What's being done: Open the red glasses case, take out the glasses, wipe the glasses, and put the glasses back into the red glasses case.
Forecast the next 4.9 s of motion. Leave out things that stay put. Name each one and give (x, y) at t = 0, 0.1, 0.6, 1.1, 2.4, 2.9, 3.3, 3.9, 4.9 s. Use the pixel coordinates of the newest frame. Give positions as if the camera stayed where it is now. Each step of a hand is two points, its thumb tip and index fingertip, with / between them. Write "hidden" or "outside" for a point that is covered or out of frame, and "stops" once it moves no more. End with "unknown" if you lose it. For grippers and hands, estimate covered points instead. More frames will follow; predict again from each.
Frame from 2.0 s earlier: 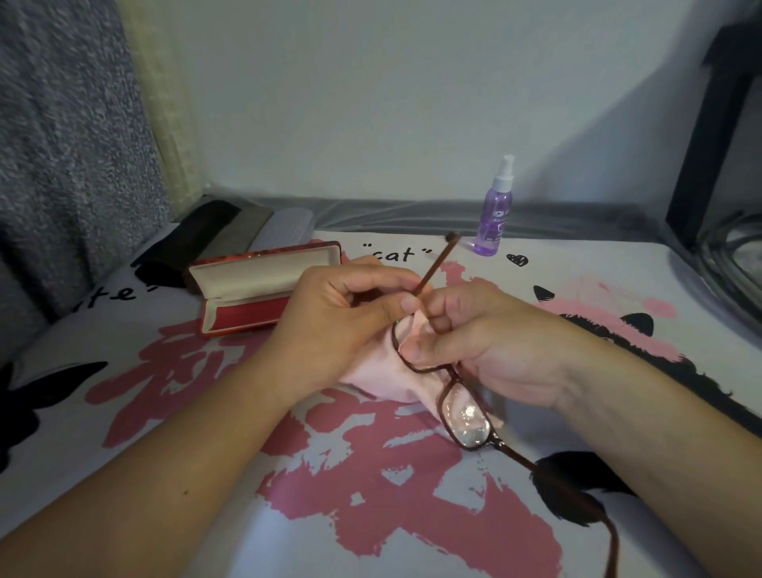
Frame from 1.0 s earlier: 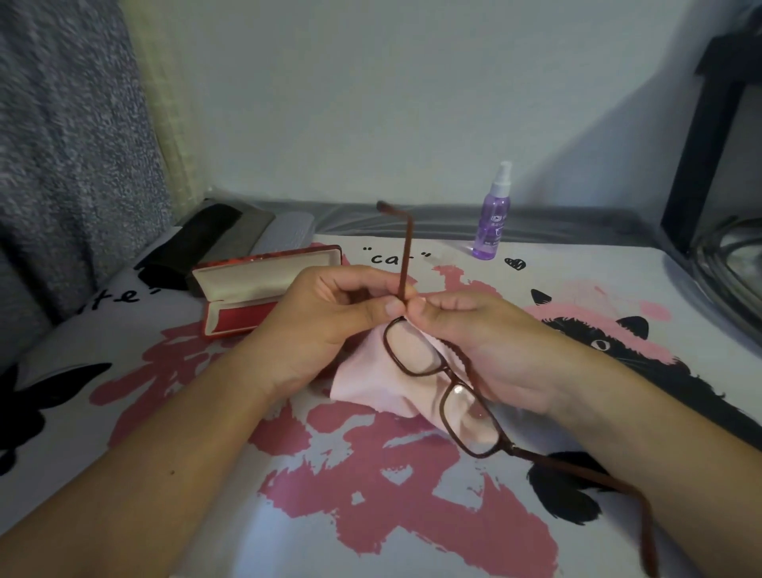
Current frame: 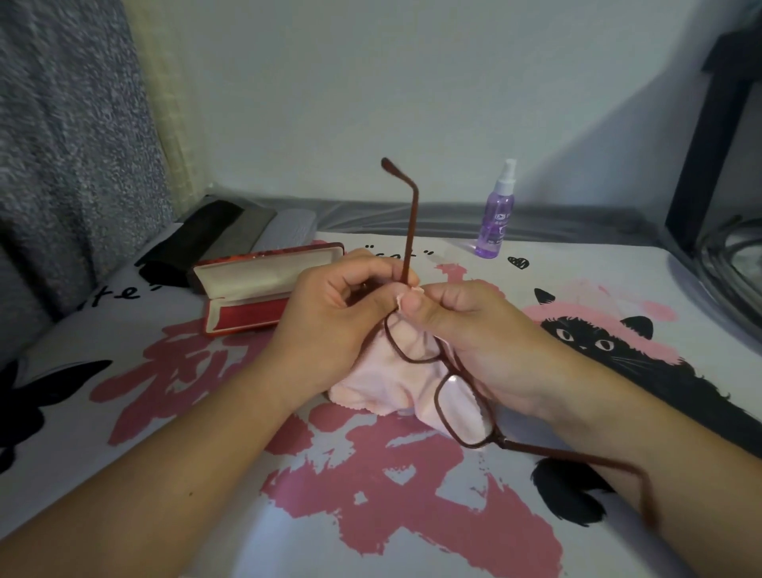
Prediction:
brown-framed glasses: (446, 364) (443, 369) (438, 358) (455, 345) (410, 306) (414, 307) (409, 311) (412, 313) (413, 301)
pink cleaning cloth: (395, 373) (396, 373) (404, 377) (413, 365) (435, 361) (435, 361) (429, 372) (434, 375) (450, 354)
left hand: (401, 290)/(414, 283) (405, 295)/(416, 285) (399, 284)/(410, 268) (404, 278)/(413, 257) (358, 244)/(366, 222) (361, 249)/(372, 230) (361, 248)/(371, 230) (362, 248)/(373, 229) (356, 246)/(366, 225)
right hand: (405, 297)/(396, 329) (397, 331)/(388, 333) (414, 343)/(394, 352) (410, 291)/(408, 308) (445, 378)/(409, 353) (419, 341)/(412, 342) (437, 376)/(413, 360) (421, 332)/(421, 351) (447, 295)/(435, 307)

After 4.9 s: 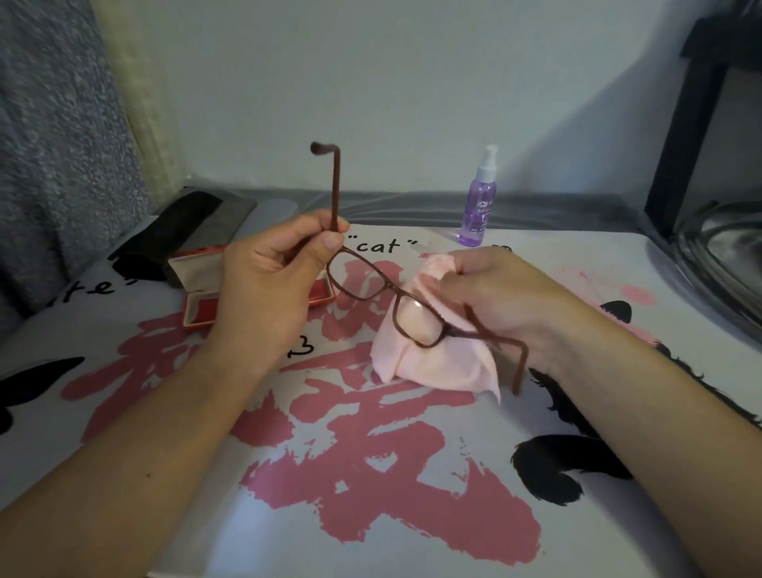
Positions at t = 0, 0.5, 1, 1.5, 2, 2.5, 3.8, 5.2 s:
brown-framed glasses: (393, 288) (362, 281) (385, 286) (389, 293) (388, 294) (394, 317) (433, 371) (375, 287)
pink cleaning cloth: (432, 342) (432, 320) (418, 336) (414, 356) (398, 349) (407, 360) (390, 334) (403, 313)
left hand: (333, 234)/(343, 212) (345, 239)/(352, 217) (336, 232)/(345, 213) (340, 236)/(347, 214) (339, 235)/(347, 216) (364, 257)/(371, 234) (388, 270)/(395, 247) (329, 230)/(337, 210)
right hand: (429, 282)/(417, 295) (436, 261)/(430, 261) (405, 305)/(402, 313) (421, 368)/(397, 347) (390, 315)/(393, 343) (385, 341)/(374, 332) (374, 308)/(371, 295) (410, 326)/(401, 295)

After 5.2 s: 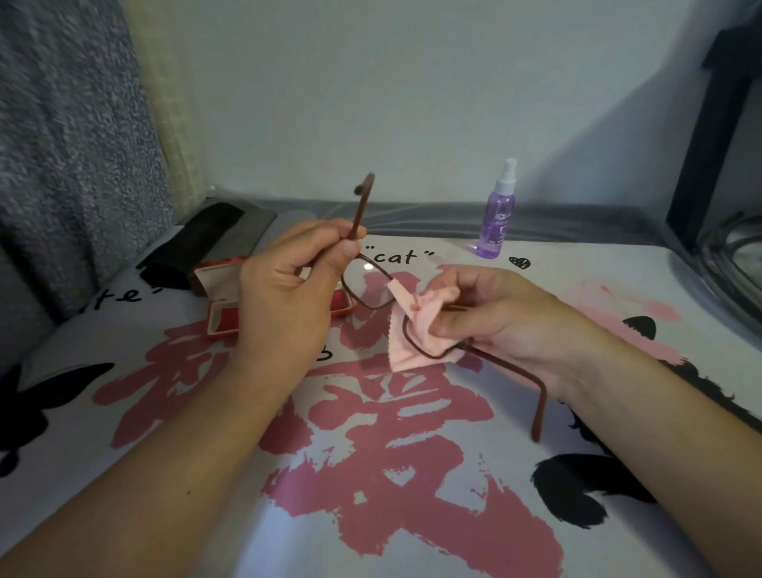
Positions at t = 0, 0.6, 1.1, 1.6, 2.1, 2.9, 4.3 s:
brown-framed glasses: (396, 299) (409, 309) (397, 306) (412, 310) (418, 315) (410, 321) hidden
pink cleaning cloth: (423, 324) (430, 347) (414, 341) (412, 339) (432, 355) (491, 273) (309, 391)
left hand: (352, 242)/(361, 224) (360, 249)/(372, 229) (360, 250)/(370, 225) (357, 250)/(367, 230) (363, 253)/(373, 233) (357, 267)/(365, 245) (208, 354)/(261, 423)
right hand: (429, 338)/(421, 306) (442, 383)/(412, 362) (437, 372)/(403, 346) (403, 366)/(395, 345) (456, 394)/(408, 366) (486, 263)/(473, 264) (392, 333)/(343, 264)

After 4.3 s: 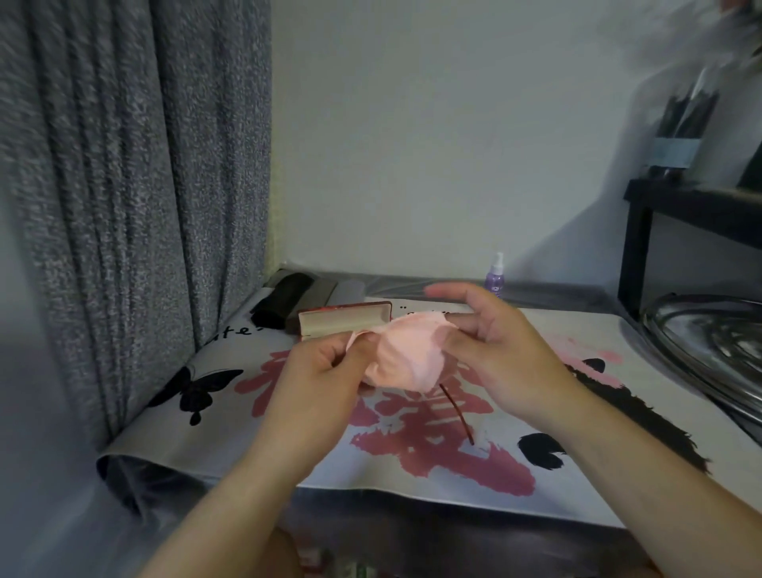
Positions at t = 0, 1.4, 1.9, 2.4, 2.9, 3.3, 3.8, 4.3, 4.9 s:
pink cleaning cloth: (405, 350) (364, 338) (400, 301) (409, 310) (416, 322) (402, 327) (396, 314) (386, 317) (342, 322)
left hand: (370, 329)/(381, 367) (335, 342)/(356, 306) (339, 270)/(356, 265) (351, 291)/(364, 273) (339, 294)/(364, 303) (358, 311)/(360, 305) (337, 307)/(341, 256) (337, 316)/(349, 311) (312, 320)/(320, 327)
right hand: (439, 329)/(421, 298) (419, 365)/(416, 273) (470, 296)/(462, 276) (475, 294)/(476, 285) (478, 310)/(477, 298) (451, 326)/(452, 327) (464, 321)/(469, 242) (455, 315)/(444, 312) (381, 318)/(377, 324)

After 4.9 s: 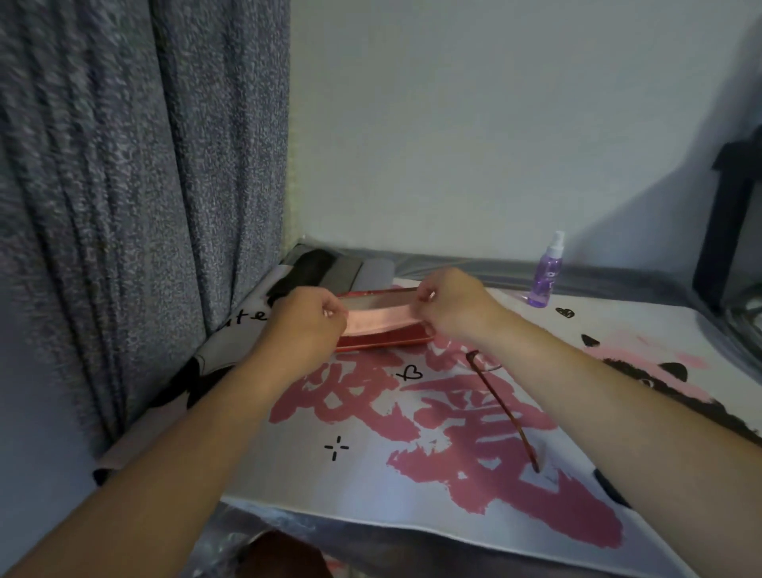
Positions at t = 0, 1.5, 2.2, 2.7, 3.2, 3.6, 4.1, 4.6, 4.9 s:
brown-framed glasses: (491, 369) (491, 369) (527, 357) (468, 371) (459, 379) (448, 349) (383, 335) (388, 342) (387, 342)
pink cleaning cloth: (381, 319) (406, 333) stops
red glasses case: (381, 319) (412, 313) (410, 323) (410, 323) (393, 322) (379, 321) (386, 323) stops
left hand: (339, 309)/(348, 318) (382, 344)/(385, 309) (400, 351)/(398, 291) (421, 367)/(437, 351) (334, 314)/(353, 313) (319, 302)/(334, 298) (340, 310)/(354, 303) stops
right hand: (419, 308)/(415, 316) (622, 325)/(602, 323) (586, 373)/(576, 368) (501, 365)/(493, 357) (446, 361)/(444, 365) (450, 338)/(445, 343) (421, 333)/(412, 339) (399, 343)/(398, 332) (400, 341)/(400, 335)

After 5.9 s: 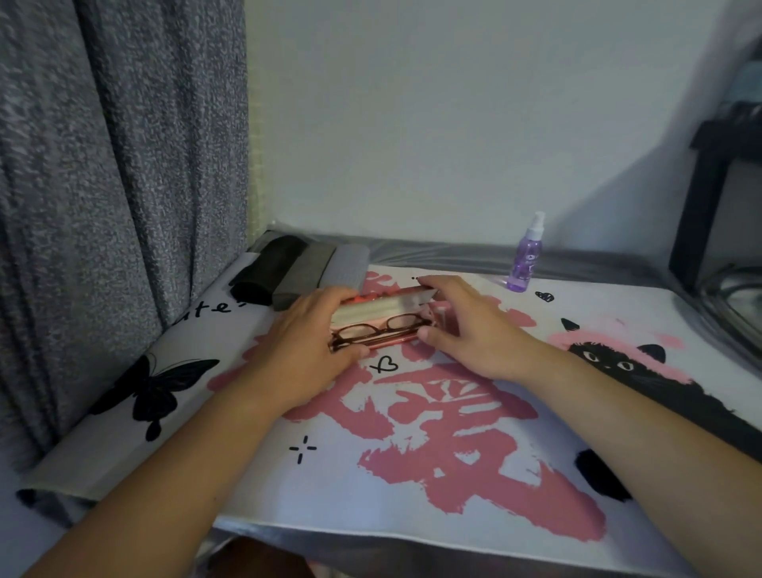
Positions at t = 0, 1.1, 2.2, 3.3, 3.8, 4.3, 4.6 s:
brown-framed glasses: (381, 328) (374, 332) (463, 341) (437, 334) (414, 326) stops
red glasses case: (383, 318) (352, 318) (400, 341) (432, 351) (413, 325) (414, 311) (412, 306)
left hand: (367, 348)/(359, 292) (354, 355)/(352, 276) (399, 382)/(426, 315) (395, 375)/(427, 331) (357, 335)/(393, 298) (392, 348)/(394, 279) (396, 353)/(390, 276)
right hand: (419, 327)/(418, 277) (389, 330)/(388, 331) (436, 338)/(446, 342) (445, 318)/(457, 331) (467, 305)/(452, 303) (453, 303)/(433, 304) (455, 297)/(428, 302)

